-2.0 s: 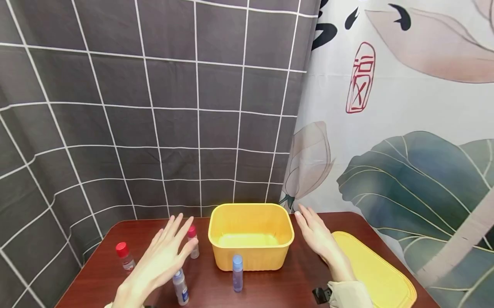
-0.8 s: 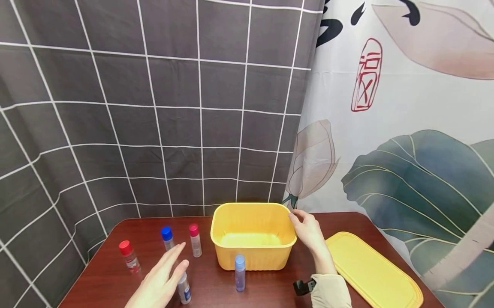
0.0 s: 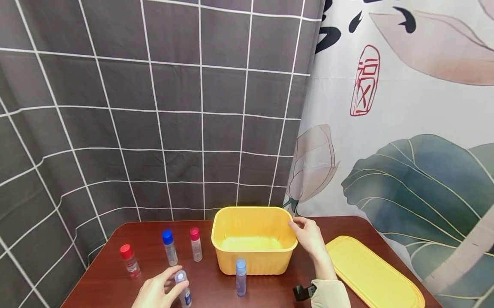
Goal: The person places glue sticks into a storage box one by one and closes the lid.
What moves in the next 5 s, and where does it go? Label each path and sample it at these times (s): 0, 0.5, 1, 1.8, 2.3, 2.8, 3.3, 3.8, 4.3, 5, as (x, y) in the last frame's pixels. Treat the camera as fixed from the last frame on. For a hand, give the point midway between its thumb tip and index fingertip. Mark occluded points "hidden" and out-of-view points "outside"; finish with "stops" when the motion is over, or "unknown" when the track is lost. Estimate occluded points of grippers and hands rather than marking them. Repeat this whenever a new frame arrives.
clear glue stick with white cap and blue label: (184, 291) (184, 290) (187, 289) (209, 256) (221, 239) (244, 229) (264, 220) (272, 222) (276, 230) (277, 231)
left hand: (189, 278) (189, 280) (192, 279) (214, 245) (230, 224) (251, 216) (272, 208) (277, 214) (280, 223) (281, 227)

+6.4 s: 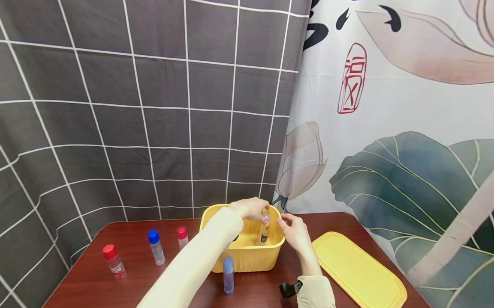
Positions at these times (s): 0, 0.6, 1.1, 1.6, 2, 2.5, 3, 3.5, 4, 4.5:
left hand: (270, 219) (268, 213) (250, 218) (236, 229) (222, 247) (231, 266) (234, 268) stops

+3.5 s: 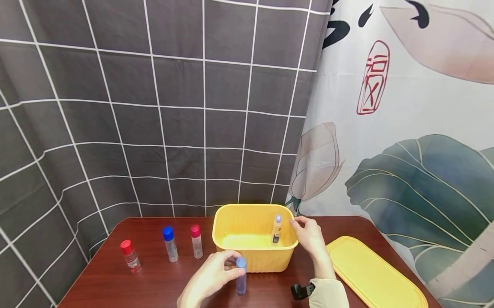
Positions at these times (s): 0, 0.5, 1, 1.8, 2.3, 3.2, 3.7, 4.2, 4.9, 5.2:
translucent glue stick with light blue cap: (242, 275) (241, 275) (241, 275) (250, 266) (256, 235) (257, 220) (258, 221) (261, 225) (265, 228) (265, 228)
left hand: (248, 271) (248, 272) (249, 271) (258, 258) (265, 226) (266, 213) (264, 215) (264, 220) (268, 223) (269, 223)

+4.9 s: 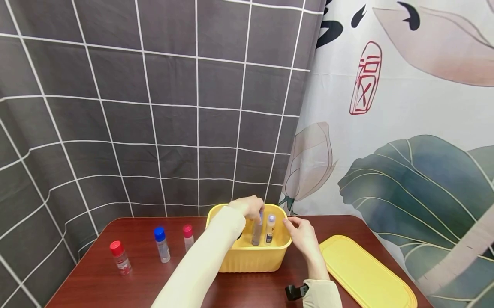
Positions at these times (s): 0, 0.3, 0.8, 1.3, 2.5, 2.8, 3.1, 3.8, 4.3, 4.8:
left hand: (262, 222) (263, 223) (263, 223) (267, 223) (257, 220) (244, 225) (235, 228) (197, 228) (168, 235) (140, 240)

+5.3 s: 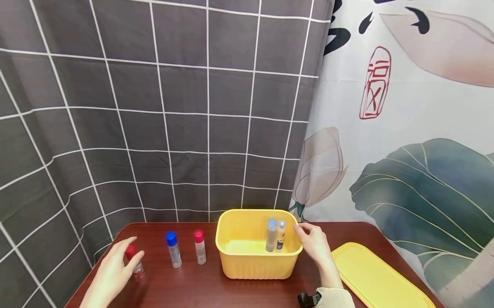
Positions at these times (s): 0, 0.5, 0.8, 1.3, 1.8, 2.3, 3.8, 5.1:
glue stick with red cap and red label: (136, 264) (135, 263) (136, 263) (136, 263) (141, 264) (145, 258) (246, 223) (254, 232)
left hand: (140, 247) (136, 250) (134, 252) (134, 252) (138, 250) (143, 246) (252, 217) (259, 227)

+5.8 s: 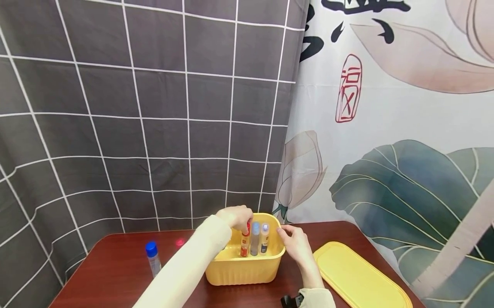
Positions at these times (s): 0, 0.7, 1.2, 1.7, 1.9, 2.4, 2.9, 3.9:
left hand: (248, 232) (247, 232) (252, 228) (249, 221) (244, 223) (217, 236) (181, 233) (157, 245)

